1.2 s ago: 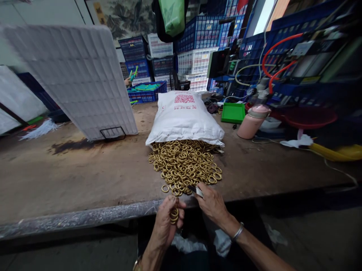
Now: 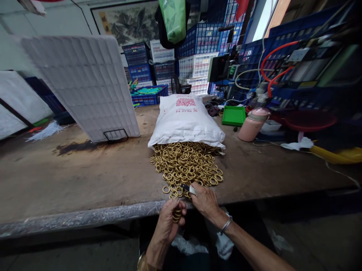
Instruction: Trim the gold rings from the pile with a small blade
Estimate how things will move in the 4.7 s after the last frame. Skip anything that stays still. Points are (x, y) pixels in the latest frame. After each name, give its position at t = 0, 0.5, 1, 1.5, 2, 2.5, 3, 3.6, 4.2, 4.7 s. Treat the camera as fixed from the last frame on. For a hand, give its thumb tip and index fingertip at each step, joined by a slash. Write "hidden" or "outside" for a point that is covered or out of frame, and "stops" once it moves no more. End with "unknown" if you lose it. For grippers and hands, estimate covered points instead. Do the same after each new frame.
small blade with white-wrapped handle: (189, 189) (204, 190) (198, 196) (200, 195) (200, 198) (201, 194) (199, 195) (198, 197) (199, 197) (201, 193)
handful of gold rings: (177, 215) (181, 214) (185, 208) (189, 202) (189, 199) (189, 199) (187, 200) (188, 202) stops
left hand: (178, 197)/(182, 205) (182, 196)/(184, 200) (194, 200)/(195, 209) (196, 201)/(195, 210) (193, 200)/(195, 206) (192, 197)/(193, 204) (193, 198)/(191, 204) (192, 200)/(190, 206) (193, 201)/(192, 207) (190, 200)/(191, 206)
right hand: (193, 191)/(193, 192) (198, 188)/(203, 195) (194, 195)/(197, 202) (195, 193)/(200, 203) (193, 193)/(198, 203) (194, 191)/(198, 201) (191, 191)/(194, 201) (190, 193)/(193, 203) (191, 193)/(195, 203) (194, 191)/(196, 201)

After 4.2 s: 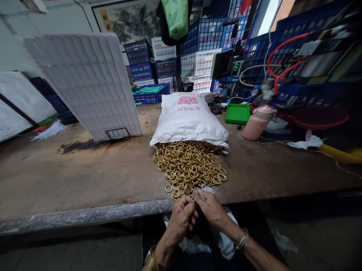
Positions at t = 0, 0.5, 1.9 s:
small blade with white-wrapped handle: (201, 196) (204, 193) (190, 195)
handful of gold rings: (191, 202) (192, 203) (191, 221)
left hand: (195, 201)/(194, 207) (193, 199)/(193, 205) (189, 217)/(192, 230)
right hand: (194, 192)/(197, 203) (196, 191)/(199, 201) (200, 201)/(192, 198)

